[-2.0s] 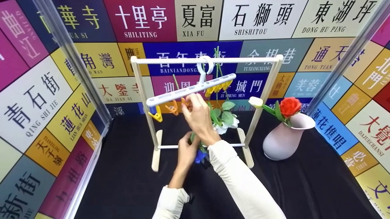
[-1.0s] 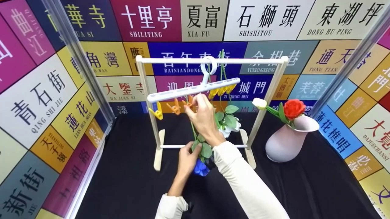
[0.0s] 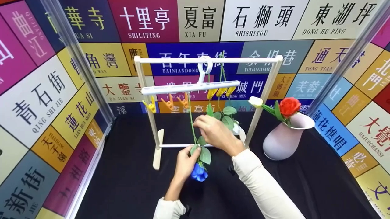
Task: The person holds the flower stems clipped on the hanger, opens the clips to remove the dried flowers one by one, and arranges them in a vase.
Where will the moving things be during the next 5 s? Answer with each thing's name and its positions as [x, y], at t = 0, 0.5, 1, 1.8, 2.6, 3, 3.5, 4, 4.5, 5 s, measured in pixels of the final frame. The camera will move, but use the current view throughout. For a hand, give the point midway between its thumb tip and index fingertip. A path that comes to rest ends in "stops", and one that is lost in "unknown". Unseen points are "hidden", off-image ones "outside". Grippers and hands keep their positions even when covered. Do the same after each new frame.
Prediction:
blue rose: [199, 172] [199, 175] [199, 179] [195, 179] [203, 151] [217, 118] [253, 92] [302, 74] [347, 63] [370, 65]
left hand: [204, 146] [205, 148] [207, 154] [195, 145] [197, 140] [205, 131] [212, 122] [214, 117] stops
right hand: [202, 124] [199, 133] [202, 139] [204, 140] [218, 133] [232, 125] [255, 116] [284, 104] [315, 96] [334, 90]

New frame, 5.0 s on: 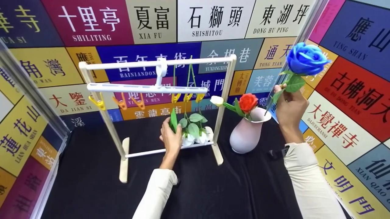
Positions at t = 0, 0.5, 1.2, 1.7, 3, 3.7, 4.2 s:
blue rose: [306, 60] [292, 70] [280, 99] [264, 96] hidden [265, 101] [265, 101]
right hand: [281, 84] [272, 91] [262, 106] [261, 115] [255, 94] [194, 97] [183, 102]

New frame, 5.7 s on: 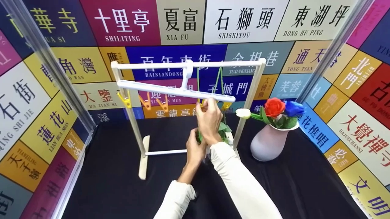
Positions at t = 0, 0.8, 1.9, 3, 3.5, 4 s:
pale pink tulip: [200, 136] [195, 142] [193, 148] [193, 156] [197, 151] [231, 118]
left hand: [207, 129] [202, 140] [201, 147] [189, 149] [187, 146] [196, 142]
right hand: [205, 102] [206, 104] [196, 125] [197, 140] [202, 138] [227, 124]

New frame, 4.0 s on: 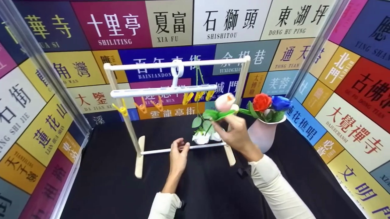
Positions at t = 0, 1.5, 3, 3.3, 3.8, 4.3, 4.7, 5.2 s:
pale pink tulip: [219, 112] [305, 78] [287, 100] [285, 102] [281, 102] [280, 104] [277, 105] [276, 104]
large white rose: [201, 137] [214, 135] [219, 143] [218, 143] [216, 145] stops
left hand: [190, 138] [205, 124] [211, 134] stops
right hand: [216, 118] [298, 87] [281, 106] [279, 109] [279, 111] [284, 109] [286, 103] [228, 105]

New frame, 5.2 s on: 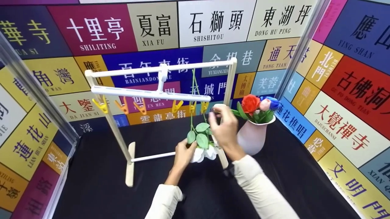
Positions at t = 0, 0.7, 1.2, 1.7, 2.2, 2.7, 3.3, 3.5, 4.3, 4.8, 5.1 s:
large white rose: [198, 155] [198, 156] [197, 156] [195, 160] [194, 172] [191, 181] [189, 187] [186, 189] [182, 195] [179, 200] [175, 196]
left hand: [200, 140] [201, 142] [201, 142] [201, 146] [198, 155] [195, 166] [193, 171] [191, 172] [188, 178] [186, 180] [175, 173]
right hand: [216, 108] [196, 105] [194, 103] [195, 104] [195, 105] [195, 104] [195, 107] [191, 116] [189, 154] [187, 159] [188, 157]

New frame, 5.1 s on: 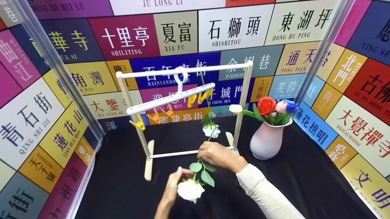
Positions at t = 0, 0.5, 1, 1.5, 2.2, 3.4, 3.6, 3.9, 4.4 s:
large white rose: [191, 190] [194, 163] [218, 129] [254, 99] [299, 67] [297, 73] [289, 80] [285, 84] [276, 98]
small white flower: [211, 130] [211, 130] [211, 130] [211, 130] [211, 130] [222, 125] [221, 127] [223, 128] [226, 127]
left hand: [191, 169] [192, 166] [197, 154] [204, 139] [210, 131] [219, 127] [219, 129] [220, 130] [223, 131]
right hand: [203, 155] [212, 146] [234, 132] [260, 116] [290, 94] [294, 93] [290, 97] [287, 104] [281, 116]

